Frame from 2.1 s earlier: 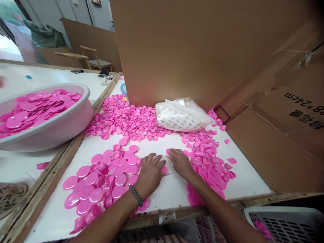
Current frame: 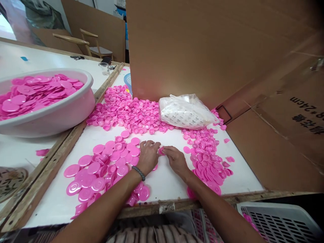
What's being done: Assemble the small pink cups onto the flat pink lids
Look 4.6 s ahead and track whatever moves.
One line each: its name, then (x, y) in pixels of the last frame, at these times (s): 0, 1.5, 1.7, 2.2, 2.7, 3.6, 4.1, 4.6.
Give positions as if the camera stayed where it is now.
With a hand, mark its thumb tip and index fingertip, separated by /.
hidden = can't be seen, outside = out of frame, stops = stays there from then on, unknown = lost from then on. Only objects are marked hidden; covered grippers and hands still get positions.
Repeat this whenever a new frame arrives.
flat pink lid: (160, 153) (163, 157) (162, 157) (159, 159) (157, 158) hidden hidden hidden
flat pink lid: hidden hidden hidden hidden hidden (176, 151) (168, 151) (167, 154)
small pink cup: hidden hidden hidden hidden hidden hidden (173, 145) (167, 150)
left hand: (159, 153)/(161, 147) (163, 152)/(157, 150) (163, 153)/(156, 151) (161, 154)/(153, 151) (159, 153)/(151, 151) (156, 155)/(158, 158) (166, 154)/(166, 146) (164, 154)/(168, 148)
right hand: (167, 153)/(161, 152) (165, 157)/(161, 153) (164, 158)/(161, 152) (160, 160)/(160, 161) (158, 160)/(160, 160) (186, 151)/(178, 147) (175, 148)/(172, 149) (171, 156)/(166, 155)

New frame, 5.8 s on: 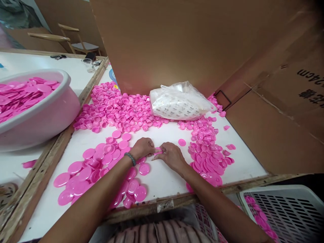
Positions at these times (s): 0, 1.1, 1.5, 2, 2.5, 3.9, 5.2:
flat pink lid: (182, 142) (182, 142) (182, 142) (182, 141) (179, 143) (162, 156) (162, 163)
left hand: (158, 152)/(154, 149) (162, 156)/(162, 153) (153, 152)/(152, 151) (155, 153)/(154, 151) (166, 159)/(165, 151) (160, 155)/(158, 151) (162, 160)/(160, 155)
right hand: (155, 156)/(160, 151) (190, 147)/(190, 148) (189, 141)/(187, 144) (184, 142)/(180, 143) (182, 142)/(178, 142) (162, 155)/(165, 157) (170, 168)/(169, 158)

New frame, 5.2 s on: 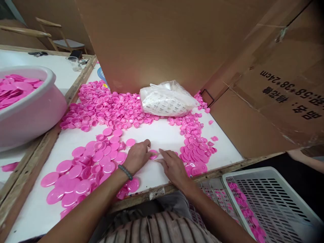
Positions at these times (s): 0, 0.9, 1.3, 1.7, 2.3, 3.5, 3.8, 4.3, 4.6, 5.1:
small pink cup: hidden hidden (161, 140) (161, 140) (161, 140) (161, 140) (161, 141) (153, 142) (152, 143) (151, 144)
small pink cup: hidden (138, 125) (158, 128) stops
left hand: (153, 152)/(151, 148) (140, 148)/(142, 145) (143, 148)/(143, 145) (144, 148)/(143, 144) (144, 149)/(143, 144) (153, 144)/(149, 140) (154, 148)/(154, 139) (152, 146)/(151, 136) (152, 145)/(150, 134) (151, 146)/(149, 134)
right hand: (161, 159)/(160, 150) (137, 123)/(137, 126) (163, 128)/(160, 127) (173, 135)/(172, 132) (186, 172)/(179, 158) (160, 140)/(158, 139) (160, 142)/(159, 141) (156, 142)/(152, 145) (156, 143)/(152, 146) (157, 144)/(152, 149)

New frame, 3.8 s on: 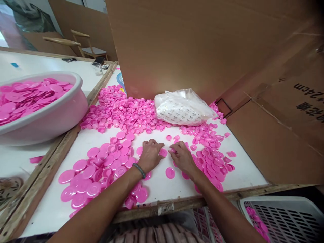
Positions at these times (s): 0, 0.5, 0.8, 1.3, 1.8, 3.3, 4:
small pink cup: (171, 150) (163, 150) (161, 151) (160, 151) (159, 150) (161, 150) (160, 153)
left hand: (164, 156)/(165, 147) (162, 154)/(162, 144) (162, 153)/(160, 141) (161, 154)/(160, 141) (158, 153)/(160, 140) (161, 155)/(160, 146) (158, 154)/(156, 152)
right hand: (171, 151)/(169, 149) (167, 151)/(162, 153) (166, 152)/(162, 155) (167, 153)/(162, 157) (166, 153)/(161, 157) (163, 149)/(162, 153) (160, 159)/(163, 158)

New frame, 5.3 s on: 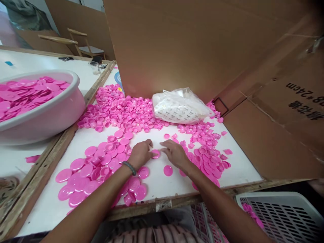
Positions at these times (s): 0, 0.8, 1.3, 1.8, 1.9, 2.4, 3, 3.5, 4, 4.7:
flat pink lid: (155, 154) (146, 144) stops
small pink cup: (167, 136) (169, 144) (169, 145) (164, 150) (162, 150) (165, 152) (165, 151) (166, 153) (165, 154) (166, 158)
flat pink lid: (168, 170) (168, 170) (167, 155) (164, 153) (163, 153) (165, 155) (166, 155) (166, 156) (165, 158) (165, 161)
left hand: (157, 154)/(154, 147) (168, 164)/(165, 155) (167, 156)/(167, 154) (162, 153)/(163, 144) (162, 154)/(163, 143) (163, 153)/(163, 151) (167, 152)/(163, 149) (167, 154)/(162, 151) (166, 159)/(160, 153) (164, 159)/(161, 155)
right hand: (162, 148)/(160, 144) (168, 144)/(169, 145) (172, 145)/(173, 151) (167, 154)/(163, 156) (167, 156)/(164, 158) (168, 151)/(166, 156) (167, 156)/(165, 155) (166, 156)/(167, 156) (164, 162)/(168, 159) (164, 161)/(162, 158)

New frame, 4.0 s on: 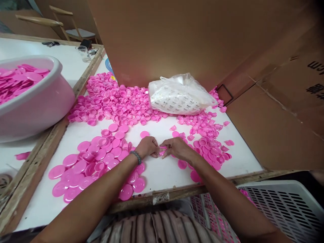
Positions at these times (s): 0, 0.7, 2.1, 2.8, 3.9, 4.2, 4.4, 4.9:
flat pink lid: hidden hidden hidden (166, 143) (163, 151) (163, 150) (162, 150) (160, 151)
small pink cup: hidden hidden hidden (174, 134) (163, 146) (162, 146) stops
left hand: (164, 152)/(158, 146) (162, 152)/(158, 149) (165, 151)/(165, 149) (163, 147)/(163, 141) (163, 146)/(161, 144) stops
right hand: (162, 156)/(165, 153) (161, 155)/(160, 151) (167, 151)/(168, 150) (172, 130)/(174, 135) (168, 146)/(165, 145) (165, 152)/(163, 149) (163, 149)/(163, 152) (164, 151)/(163, 153)

